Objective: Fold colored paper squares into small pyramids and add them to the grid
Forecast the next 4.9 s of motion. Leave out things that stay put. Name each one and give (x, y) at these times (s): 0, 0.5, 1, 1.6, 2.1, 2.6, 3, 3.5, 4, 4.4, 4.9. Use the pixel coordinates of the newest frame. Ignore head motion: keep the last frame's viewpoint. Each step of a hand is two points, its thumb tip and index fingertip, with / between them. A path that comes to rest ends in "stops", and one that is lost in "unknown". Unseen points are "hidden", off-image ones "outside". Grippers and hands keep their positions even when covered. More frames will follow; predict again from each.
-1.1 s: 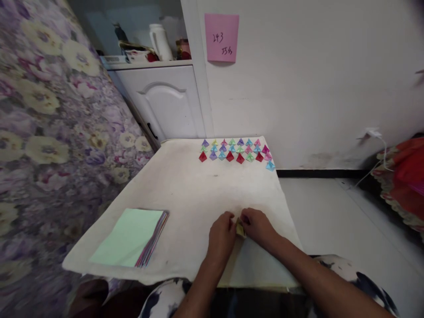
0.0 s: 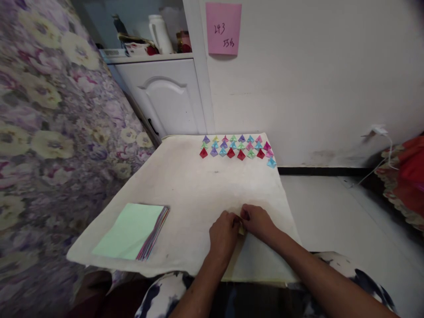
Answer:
left hand: (237, 223)/(239, 225) (235, 219)/(236, 221) (235, 221)/(238, 225) (233, 223)/(236, 223) (236, 227)/(243, 228) (239, 228)/(248, 226) (237, 226)/(243, 227) (237, 224)/(242, 223) (241, 227)/(242, 220) stops
right hand: (246, 220)/(245, 220) (245, 218)/(245, 221) (245, 220)/(246, 222) (254, 218)/(249, 218) (254, 225)/(246, 227) (253, 226)/(246, 229) (253, 226)/(243, 228) (260, 232)/(242, 230) (260, 234)/(245, 235) (258, 232)/(244, 232) (254, 232)/(242, 225)

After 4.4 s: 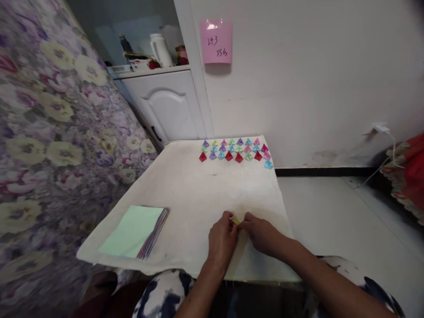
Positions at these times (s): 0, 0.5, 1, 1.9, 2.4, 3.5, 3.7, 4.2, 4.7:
right hand: (252, 232)/(239, 232) (248, 232)/(237, 226) (245, 222)/(238, 223) (241, 220)/(239, 221) (241, 224)/(240, 223) (242, 222)/(241, 222) (242, 222)/(241, 222) (241, 222)/(240, 221) (253, 226)/(248, 224)

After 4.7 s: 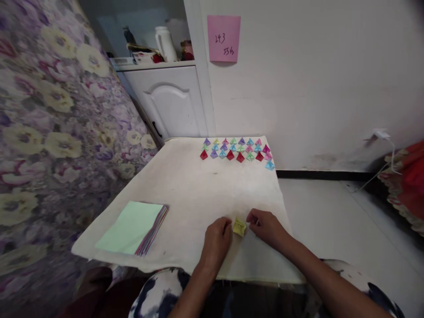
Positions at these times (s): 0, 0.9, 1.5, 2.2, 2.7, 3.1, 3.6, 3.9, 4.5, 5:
left hand: (229, 226)/(235, 225) (233, 220)/(241, 215) (226, 227)/(234, 222) (233, 227)/(237, 224) (237, 225)/(242, 225) (237, 224)/(242, 228) (238, 226)/(244, 223) (237, 226)/(243, 221) (237, 226)/(242, 228) (238, 226)/(242, 228)
right hand: (254, 226)/(249, 224) (253, 238)/(247, 228) (257, 236)/(248, 223) (253, 226)/(249, 224) (250, 226)/(248, 227) (249, 224)/(247, 227) (252, 236)/(250, 233) (251, 246)/(249, 237) (252, 238)/(251, 241) (255, 237)/(252, 239)

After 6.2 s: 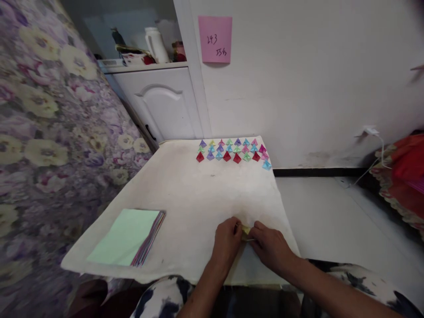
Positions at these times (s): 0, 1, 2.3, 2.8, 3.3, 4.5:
left hand: (239, 226)/(243, 231) (239, 229)/(244, 228) (240, 225)/(242, 233) (240, 227)/(242, 233) (238, 227)/(240, 232) (231, 224)/(234, 232)

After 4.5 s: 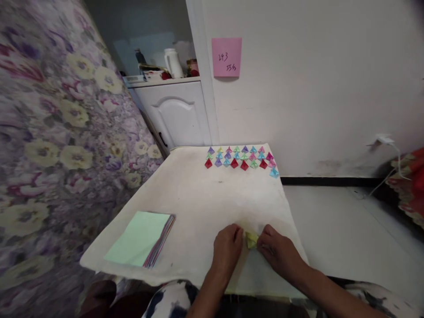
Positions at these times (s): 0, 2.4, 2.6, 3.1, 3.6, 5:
yellow folded paper pyramid: (251, 239) (276, 179) (277, 180) (277, 187) stops
left hand: (240, 230)/(242, 238) (242, 231)/(245, 236) (242, 232)/(245, 239) (200, 239)/(206, 236) (151, 259)/(147, 244) (149, 265)/(148, 251)
right hand: (263, 247)/(260, 250) (283, 187)/(282, 182) (282, 184)/(281, 180) (233, 234)/(237, 237) stops

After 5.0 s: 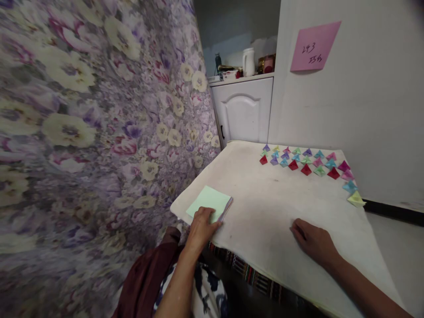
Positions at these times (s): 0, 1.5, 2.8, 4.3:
mint green paper square: (209, 202) (208, 203) (329, 231) (301, 212)
left hand: (218, 222)/(217, 212) (205, 212)/(208, 215) (327, 243)/(327, 234) (304, 206)/(300, 205)
right hand: (293, 229)/(297, 234) (293, 229)/(296, 233) (351, 231)/(334, 223) (313, 215)/(310, 199)

